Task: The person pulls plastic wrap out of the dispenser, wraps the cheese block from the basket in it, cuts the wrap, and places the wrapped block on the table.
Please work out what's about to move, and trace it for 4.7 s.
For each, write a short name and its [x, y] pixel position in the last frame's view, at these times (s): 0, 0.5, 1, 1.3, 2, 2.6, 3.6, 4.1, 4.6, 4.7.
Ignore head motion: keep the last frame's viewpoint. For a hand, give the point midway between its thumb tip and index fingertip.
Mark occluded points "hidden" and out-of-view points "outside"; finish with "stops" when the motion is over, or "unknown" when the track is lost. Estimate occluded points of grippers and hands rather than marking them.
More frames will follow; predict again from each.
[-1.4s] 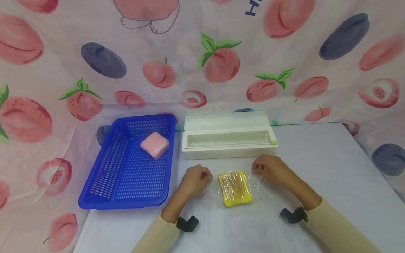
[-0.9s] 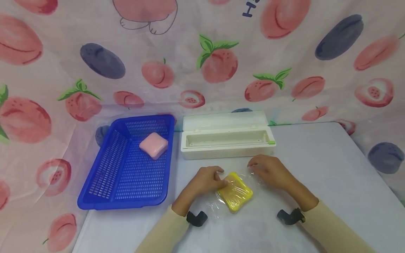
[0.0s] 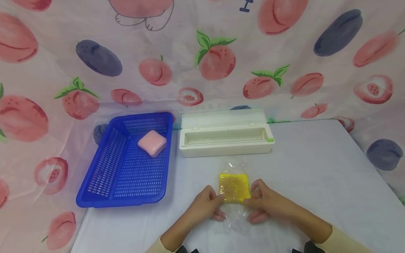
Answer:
left hand: [222, 197] [222, 200] [231, 199] [230, 191] [229, 186] [231, 194] [238, 190] [232, 185] stops
right hand: [247, 196] [248, 200] [242, 201] [241, 194] [240, 189] [244, 189] [250, 184] [250, 188] [242, 207] [241, 206]

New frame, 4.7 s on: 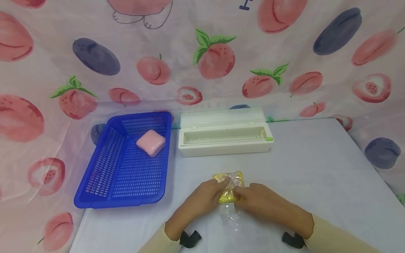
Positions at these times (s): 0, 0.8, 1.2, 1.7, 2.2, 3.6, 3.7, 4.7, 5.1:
yellow cheese block in plastic wrap: [229, 188] [229, 187] [228, 187] [229, 185] [231, 193] [289, 172] [293, 170] [303, 162] [302, 160]
left hand: [229, 185] [228, 189] [227, 188] [224, 193] [225, 193] [272, 173] [276, 171] [290, 174] [250, 177]
right hand: [240, 205] [235, 193] [235, 193] [236, 189] [235, 193] [294, 163] [298, 161] [313, 156] [303, 143]

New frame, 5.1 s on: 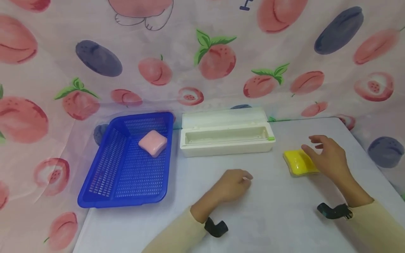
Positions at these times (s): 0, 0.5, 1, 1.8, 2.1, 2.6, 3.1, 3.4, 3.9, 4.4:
clear plastic wrap sheet: hidden hidden [222, 142] [221, 137] [224, 135] [226, 139] [228, 142] [228, 145] [229, 151] [229, 159]
left hand: [251, 177] [204, 143] [201, 145] [199, 135] [198, 135] [197, 143] [196, 149] [196, 156] [194, 166] [192, 181]
right hand: [305, 143] [250, 140] [244, 143] [241, 140] [251, 135] [259, 142] [262, 144] [263, 150] [266, 157] [271, 171]

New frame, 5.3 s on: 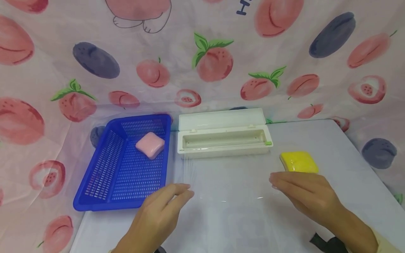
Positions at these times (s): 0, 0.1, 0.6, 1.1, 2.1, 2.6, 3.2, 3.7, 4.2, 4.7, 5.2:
clear plastic wrap sheet: [228, 173] [228, 173] [228, 178] [227, 184] [228, 186] [227, 189] stops
left hand: [188, 195] [188, 198] [186, 215] [193, 228] [201, 225] [204, 208] [208, 205] [205, 207] [176, 165] [146, 127] [142, 137]
right hand: [274, 186] [275, 188] [278, 200] [271, 216] [259, 225] [254, 201] [252, 198] stops

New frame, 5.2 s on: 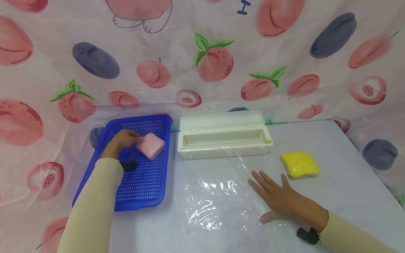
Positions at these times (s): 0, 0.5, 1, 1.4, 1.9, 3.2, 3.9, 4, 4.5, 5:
pink cheese block: [150, 146] [151, 147] [145, 141] [158, 141] [207, 175] [228, 190] stops
left hand: [142, 138] [145, 143] [137, 137] [148, 142] [196, 178] [219, 194] [219, 195] [219, 195] [213, 207] [198, 228]

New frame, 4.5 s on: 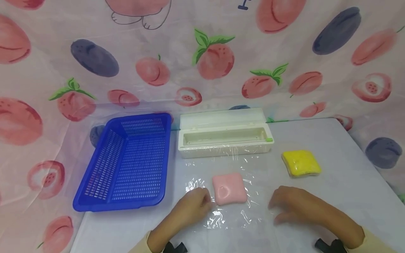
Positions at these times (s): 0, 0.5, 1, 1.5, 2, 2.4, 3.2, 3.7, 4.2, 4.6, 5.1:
clear plastic wrap sheet: [227, 188] [228, 188] [229, 184] [229, 180] stops
left hand: [213, 206] [199, 227] [197, 212] [194, 198] [196, 193] [196, 193] [221, 198] [222, 197] [221, 190] [223, 187] [223, 193]
right hand: [271, 216] [274, 220] [274, 205] [272, 189] [266, 190] [270, 189] [242, 200] [240, 199] [236, 194] stops

